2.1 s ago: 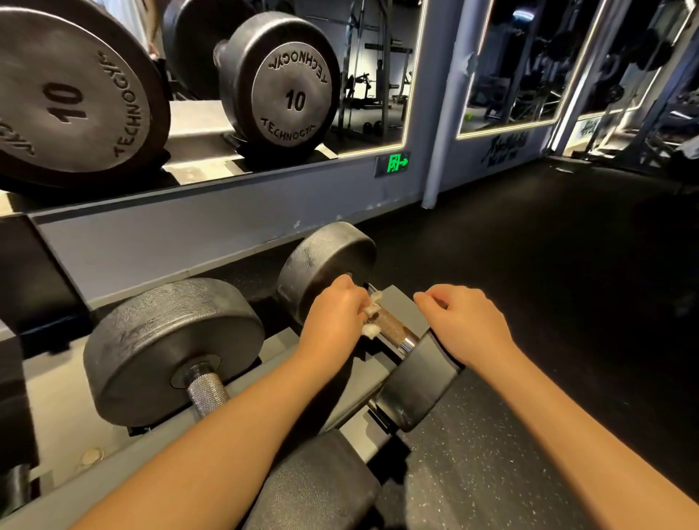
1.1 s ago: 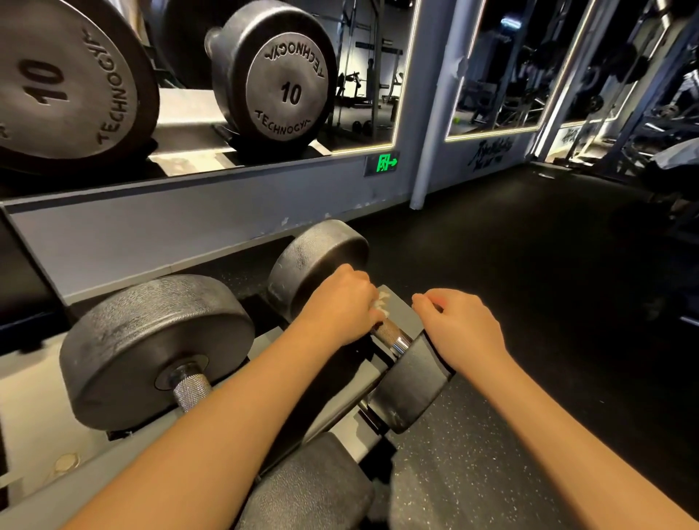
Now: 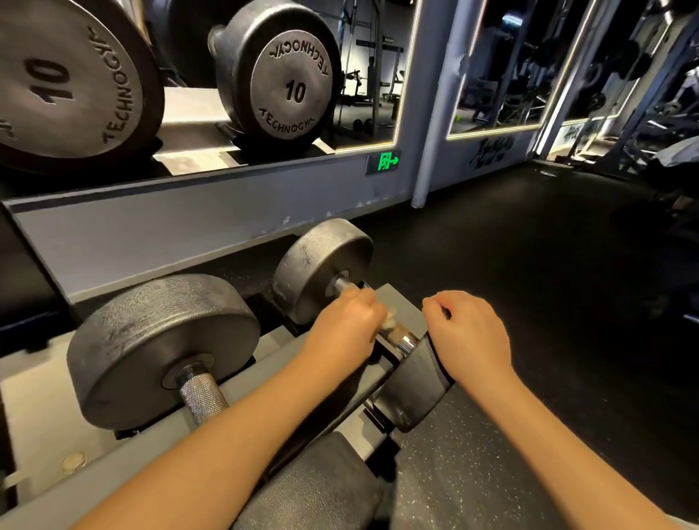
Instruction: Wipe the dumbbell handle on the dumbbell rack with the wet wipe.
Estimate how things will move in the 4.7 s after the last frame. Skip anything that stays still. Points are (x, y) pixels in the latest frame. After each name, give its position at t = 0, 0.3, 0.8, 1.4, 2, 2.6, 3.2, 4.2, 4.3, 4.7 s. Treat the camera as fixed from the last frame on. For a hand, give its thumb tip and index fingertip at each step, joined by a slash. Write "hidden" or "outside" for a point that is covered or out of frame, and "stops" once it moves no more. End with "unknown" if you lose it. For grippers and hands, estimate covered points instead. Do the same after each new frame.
crumpled white wet wipe: (389, 321) (392, 322) (398, 324) (381, 295) (373, 289) (345, 281) (349, 273) (383, 320) (383, 316) (329, 300)
left hand: (371, 327)/(376, 322) (368, 312)/(375, 298) (371, 328)/(381, 324) (378, 288)/(379, 291) (345, 259)/(348, 244) (326, 263)/(330, 229) (327, 260)/(330, 230) (320, 272)/(325, 231) (318, 277)/(322, 236) (204, 300)/(222, 256)
right hand: (430, 297)/(429, 330) (429, 297)/(427, 329) (430, 298)/(431, 331) (428, 297)/(423, 317) (382, 287)/(378, 284) (344, 272)/(344, 276) (347, 281)/(349, 271) (392, 321)/(397, 309) (389, 318)/(395, 312) (330, 314)/(334, 277)

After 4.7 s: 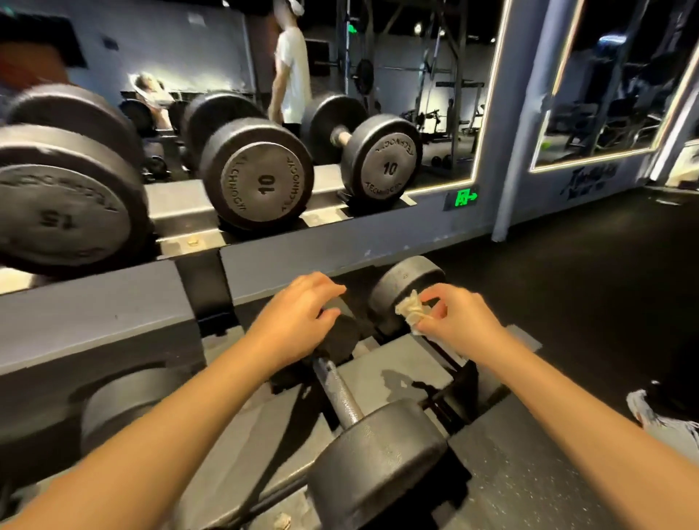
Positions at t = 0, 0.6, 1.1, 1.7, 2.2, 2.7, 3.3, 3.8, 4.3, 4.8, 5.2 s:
crumpled white wet wipe: (412, 310) (224, 192) (100, 109) (77, 115) (73, 143) (69, 148) (80, 152) (75, 143) (76, 142) (72, 153) (63, 148)
left hand: (339, 303)/(348, 278) (93, 140)/(88, 112) (57, 137)/(61, 137) (29, 149)/(54, 126) (7, 107)/(17, 88) (6, 114)/(29, 102) (8, 106)/(26, 93) (10, 110)/(25, 91) stops
right hand: (413, 319)/(416, 295) (230, 192)/(224, 200) (95, 100)/(122, 134) (73, 101)/(84, 128) (70, 133)/(81, 153) (71, 156)/(73, 153) (88, 160)/(82, 155) (79, 144)/(81, 141) (81, 151)/(78, 148) (86, 148)/(82, 154) (79, 151)/(69, 146)

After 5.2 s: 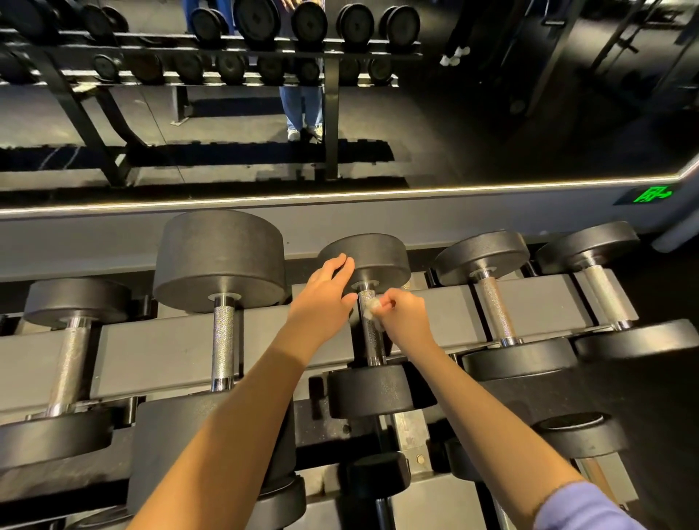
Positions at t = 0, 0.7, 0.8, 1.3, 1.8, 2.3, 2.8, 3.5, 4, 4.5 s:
crumpled white wet wipe: (370, 306) (367, 295) (369, 302) (373, 300) (373, 297) (368, 325) (365, 306) (359, 307) (356, 304) (365, 339)
left hand: (353, 287)/(350, 250) (351, 291)/(350, 251) (347, 292)/(350, 252) (341, 295)/(348, 255) (336, 296)/(347, 256) (374, 315)/(380, 312) (359, 301)/(364, 304) (356, 306)/(361, 312) (356, 301)/(357, 301) (365, 335)/(364, 333)
right hand: (378, 305)/(380, 315) (369, 292)/(371, 301) (378, 305)/(376, 314) (384, 303)/(382, 306) (386, 302)/(380, 306) (372, 322)/(366, 324) (392, 318)/(392, 317) (400, 319)/(393, 337) (400, 320)/(392, 343) (396, 326)/(386, 335)

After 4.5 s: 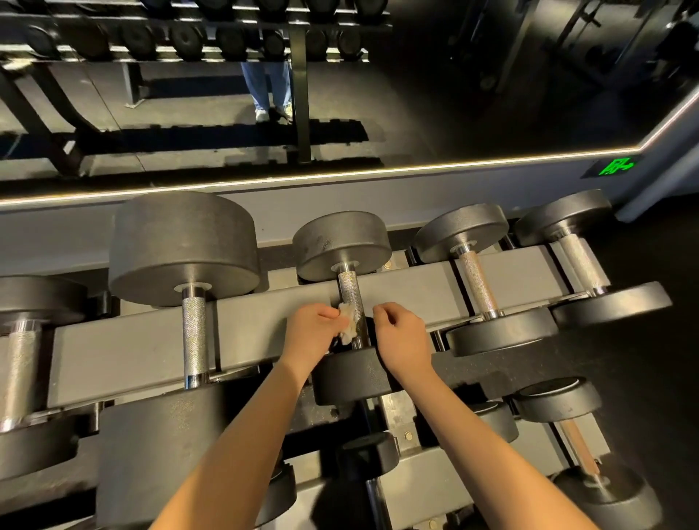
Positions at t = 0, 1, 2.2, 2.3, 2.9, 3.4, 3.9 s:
crumpled white wet wipe: (347, 322) (358, 279) (360, 322) (373, 312) (482, 279) (479, 267) (483, 282)
left hand: (347, 319)/(346, 317) (336, 255)/(335, 227) (342, 259)/(334, 227) (345, 260)/(337, 226) (436, 273)/(432, 239) (457, 241)/(457, 209) (461, 245)/(458, 208)
right hand: (379, 307)/(368, 318) (363, 282)/(356, 285) (363, 321)/(364, 321) (379, 309)/(376, 317) (488, 274)/(486, 283) (484, 265)/(479, 270) (488, 280)/(483, 281)

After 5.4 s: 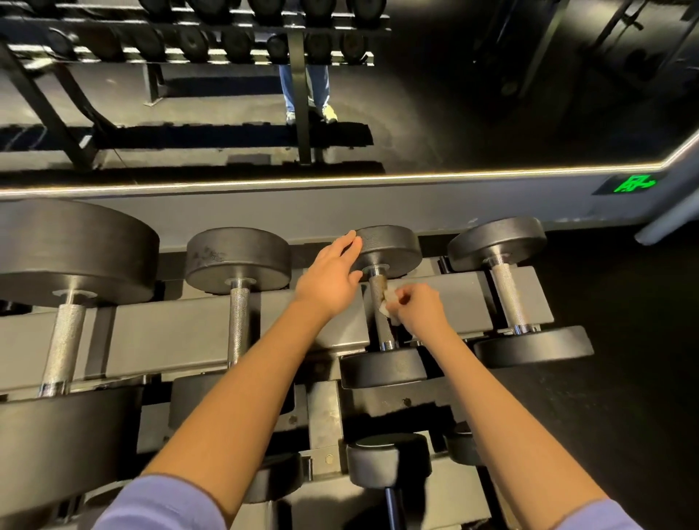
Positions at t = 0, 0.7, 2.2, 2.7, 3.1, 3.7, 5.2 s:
crumpled white wet wipe: (389, 305) (391, 320) (380, 294) (388, 310) (373, 292) (372, 288) (386, 313)
left hand: (357, 266)/(357, 231) (357, 266)/(357, 230) (355, 271)/(357, 231) (366, 291)/(368, 271) (369, 281)/(371, 280) (374, 274)/(374, 288) (384, 301)/(383, 305)
right hand: (392, 302)/(394, 308) (391, 320)/(394, 316) (381, 291)/(384, 296) (390, 306)/(389, 304) (406, 313)/(404, 301) (412, 308)/(405, 308) (414, 308)/(410, 334)

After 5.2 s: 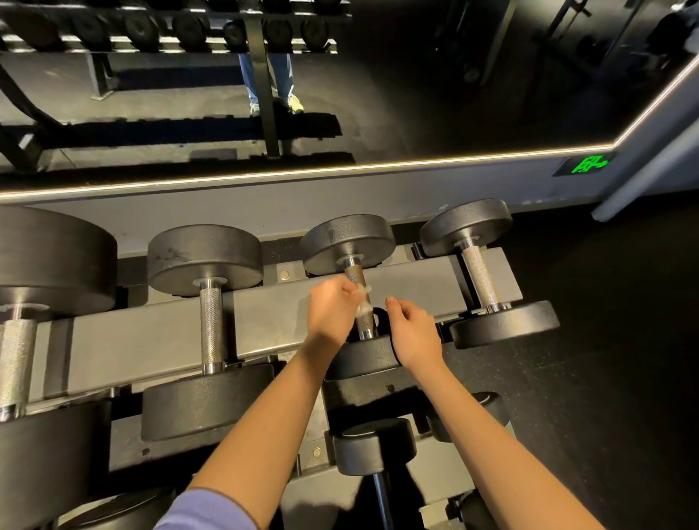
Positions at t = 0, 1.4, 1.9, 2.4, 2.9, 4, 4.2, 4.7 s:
crumpled white wet wipe: (363, 303) (375, 316) (440, 303) (467, 256) (485, 279) (487, 291) (484, 294) (500, 274)
left hand: (360, 291)/(359, 295) (371, 321)/(370, 319) (439, 298)/(437, 294) (463, 249)/(458, 245) (478, 278)/(480, 279) (480, 289)/(482, 288) (485, 297)/(487, 297) (492, 250)/(494, 266)
right hand: (390, 295)/(387, 321) (396, 303)/(391, 326) (493, 310)/(510, 291) (492, 292)/(508, 278) (504, 284)/(504, 290) (514, 282)/(503, 283) (512, 286)/(498, 287) (517, 276)/(504, 272)

